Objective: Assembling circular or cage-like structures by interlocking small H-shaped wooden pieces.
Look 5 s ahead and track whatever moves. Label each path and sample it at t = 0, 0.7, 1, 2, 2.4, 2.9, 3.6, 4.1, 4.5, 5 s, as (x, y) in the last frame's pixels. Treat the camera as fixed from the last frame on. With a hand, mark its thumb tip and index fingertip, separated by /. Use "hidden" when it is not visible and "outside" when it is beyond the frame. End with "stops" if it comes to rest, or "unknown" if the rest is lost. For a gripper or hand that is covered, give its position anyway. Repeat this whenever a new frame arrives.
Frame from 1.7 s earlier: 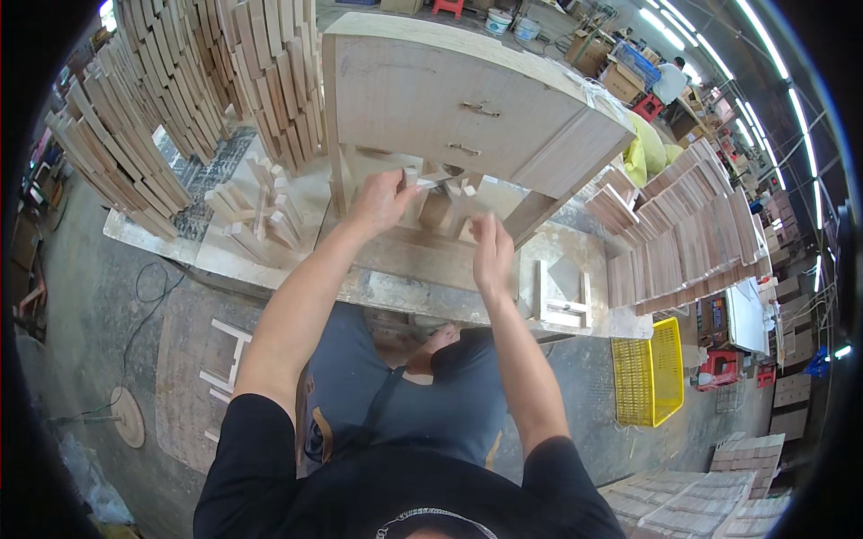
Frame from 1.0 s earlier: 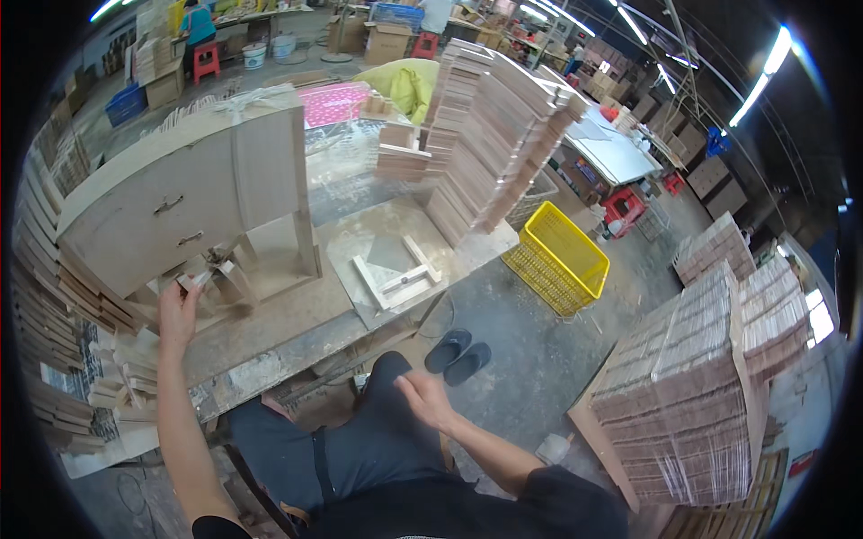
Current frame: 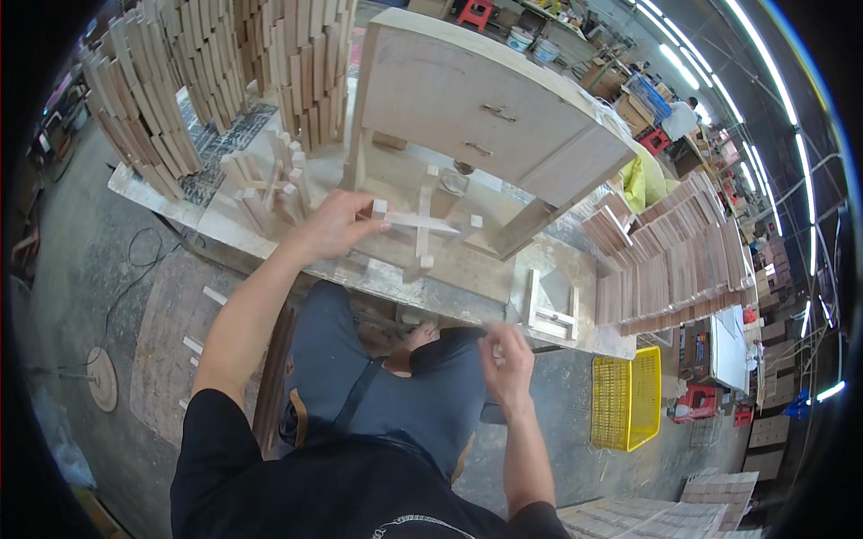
cross-shaped wooden assembly: (423, 225) (266, 138) (280, 136) (297, 178) (294, 181) (297, 181) hidden hidden hidden hidden
H-shaped wooden piece: (553, 313) (553, 313) (553, 313) (553, 313) (553, 313) (553, 313) (553, 313) (585, 307) (540, 336) (358, 331)
H-shaped wooden piece: hidden hidden hidden hidden hidden (194, 391) (197, 396) (200, 399) (176, 397) (287, 406)
left hand: (382, 225)/(386, 215) (237, 228)/(229, 218) (286, 233)/(242, 198) (301, 232)/(249, 205) (296, 219)/(250, 202) (298, 224)/(262, 210) (210, 281)/(182, 266) (219, 406)/(211, 404) (187, 407)/(189, 409) (284, 408)/(273, 385)
right hand: (486, 343)/(488, 329) (317, 133)/(321, 118) (315, 109)/(319, 104) (321, 133)/(325, 152) (319, 139)/(330, 160) (359, 286)/(373, 256) (572, 324)/(572, 313) (586, 336)/(592, 327) (534, 370)/(539, 358) (365, 349)/(361, 335)

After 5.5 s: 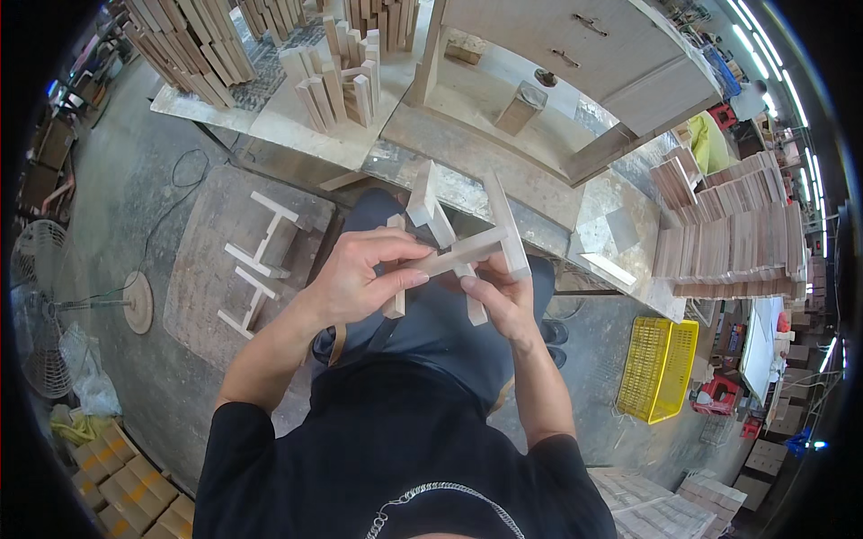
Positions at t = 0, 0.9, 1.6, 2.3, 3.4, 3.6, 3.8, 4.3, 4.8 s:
H-shaped wooden piece: (445, 240) (453, 220) (524, 122) (530, 110) (524, 113) (520, 135) (500, 178) (495, 201) (480, 211)
H-shaped wooden piece: (456, 253) (460, 219) (516, 107) (523, 94) (515, 104) (499, 134) (490, 173) (477, 217) (474, 212)
left hand: (422, 278)/(429, 252) (431, 230)/(438, 231) (485, 119)/(477, 111) (503, 100)/(490, 95) (484, 109)/(477, 101) (480, 147)/(466, 146) (452, 161)/(460, 174) (443, 204)/(449, 216) (428, 197)/(438, 213)
right hand: (463, 282)/(463, 259) (470, 250)/(460, 238) (540, 127)/(517, 129) (556, 284)/(541, 287) (515, 332)/(514, 333) (499, 297)/(505, 280) (484, 265)/(493, 234) (491, 255)/(482, 210) (491, 259)/(499, 231)

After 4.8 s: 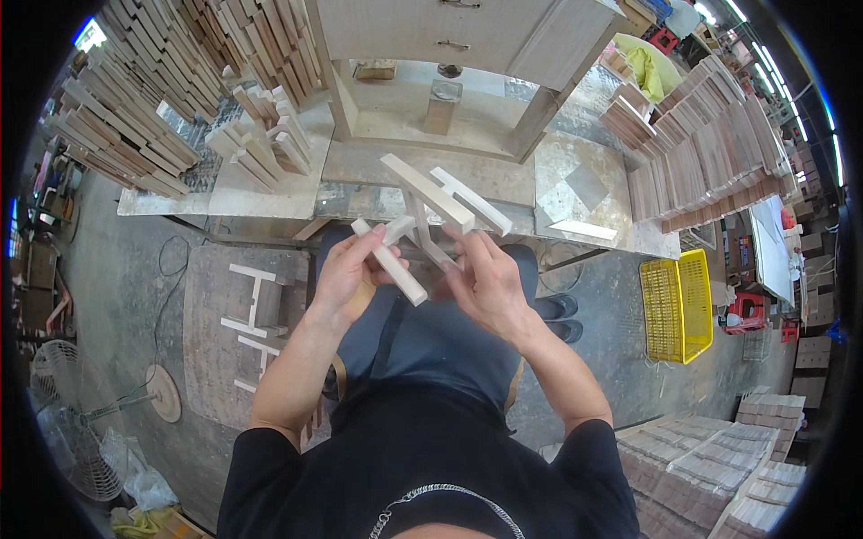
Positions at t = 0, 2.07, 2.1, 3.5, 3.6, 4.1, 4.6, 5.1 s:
H-shaped wooden piece: (425, 222) (380, 233) (372, 228) (276, 96) (284, 105) (291, 108) (282, 108) (288, 120)
H-shaped wooden piece: (410, 229) (375, 232) (367, 227) (278, 88) (287, 97) (292, 100) (286, 102) (292, 118)
left hand: (375, 225)/(391, 236) (310, 245)/(345, 271) (304, 244)/(342, 278) (298, 164)/(255, 163) (299, 164)/(257, 163) (299, 164)/(257, 168) (297, 167)/(259, 169) (299, 172)/(260, 172)
right hand: (453, 264)/(450, 236) (424, 221)/(421, 189) (417, 214)/(412, 184) (284, 53)/(297, 49) (293, 60)/(303, 57) (296, 66)/(311, 63) (294, 69)/(311, 65) (299, 84)/(321, 76)

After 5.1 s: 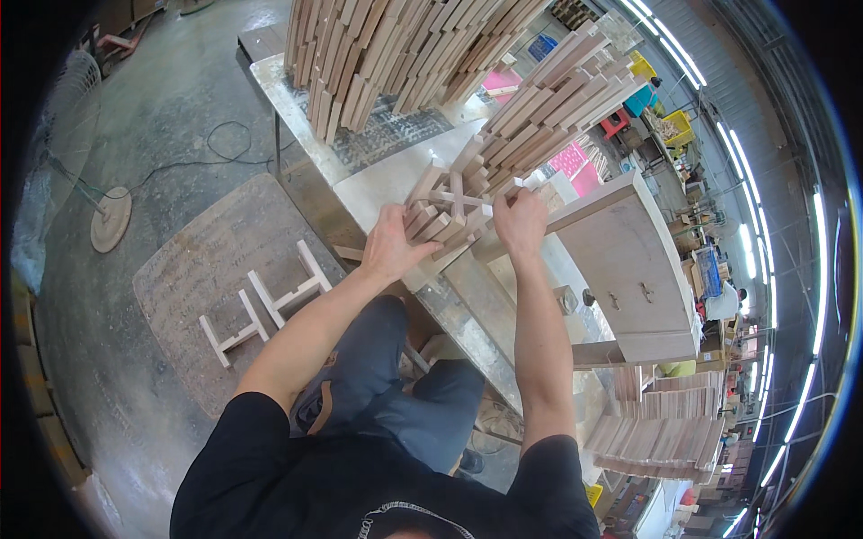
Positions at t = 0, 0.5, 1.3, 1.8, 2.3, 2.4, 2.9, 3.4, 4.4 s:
cage-like stack of wooden crosses: (445, 209) (445, 209) (445, 209) (445, 209) (451, 208) (453, 205) (461, 200) (429, 120) (637, 22)
left hand: (435, 249)/(405, 211) (448, 257)/(409, 208) (438, 249)/(407, 205) (434, 241)/(405, 203) (442, 238)/(407, 201) (439, 237)/(409, 208) (440, 246)/(409, 203) (378, 204)/(362, 142) (602, 16)/outside
right hand: (501, 193)/(512, 201) (509, 191)/(513, 188) (470, 277)/(491, 261) (446, 351)/(454, 339) (473, 282)/(484, 260) (467, 239)/(478, 218) (461, 245)/(475, 215) (528, 137)/(594, 146) (531, 105)/(589, 122)

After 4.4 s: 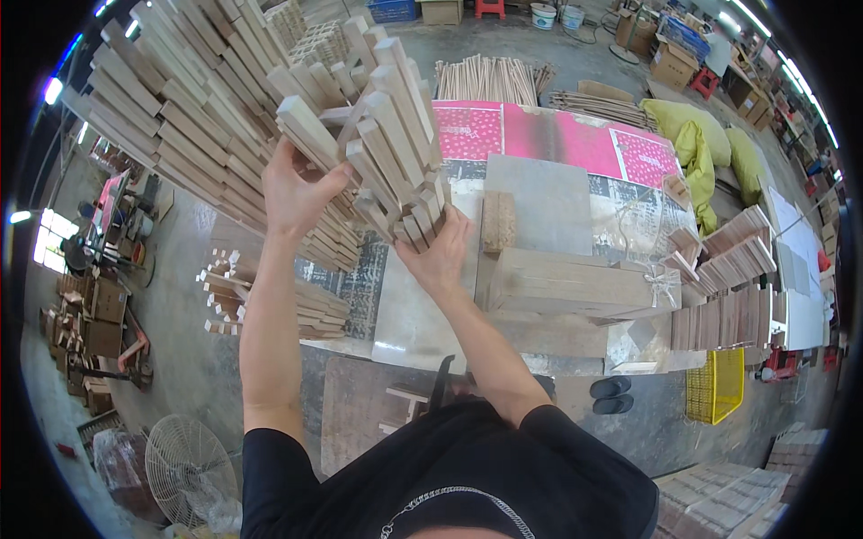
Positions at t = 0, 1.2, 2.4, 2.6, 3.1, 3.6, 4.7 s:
cage-like stack of wooden crosses: (361, 128) (377, 149) (408, 129) (408, 129) hidden hidden hidden
H-shaped wooden piece: (400, 449) (400, 449) (400, 449) (400, 449) (403, 450) (406, 450) (400, 430)
left hand: (343, 166)/(317, 136) (353, 189)/(343, 157) (388, 366)/(376, 346) (388, 431)/(384, 423) (419, 420)/(415, 414) (399, 455)/(392, 452) (400, 421)/(393, 418)
right hand: (403, 241)/(447, 203) (406, 240)/(448, 203) (465, 369)/(463, 358) (498, 382)/(501, 379) (482, 420)/(489, 411) (569, 433)/(572, 434) (501, 449)/(499, 445)

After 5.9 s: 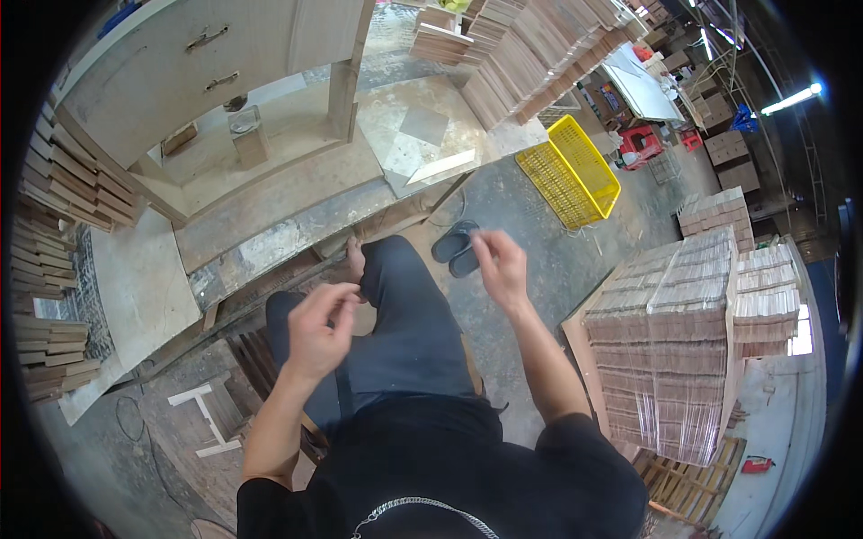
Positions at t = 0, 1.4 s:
left hand: (344, 302)/(349, 290) (619, 390)/(658, 380)
right hand: (475, 243)/(475, 236) (485, 316)/(486, 318)

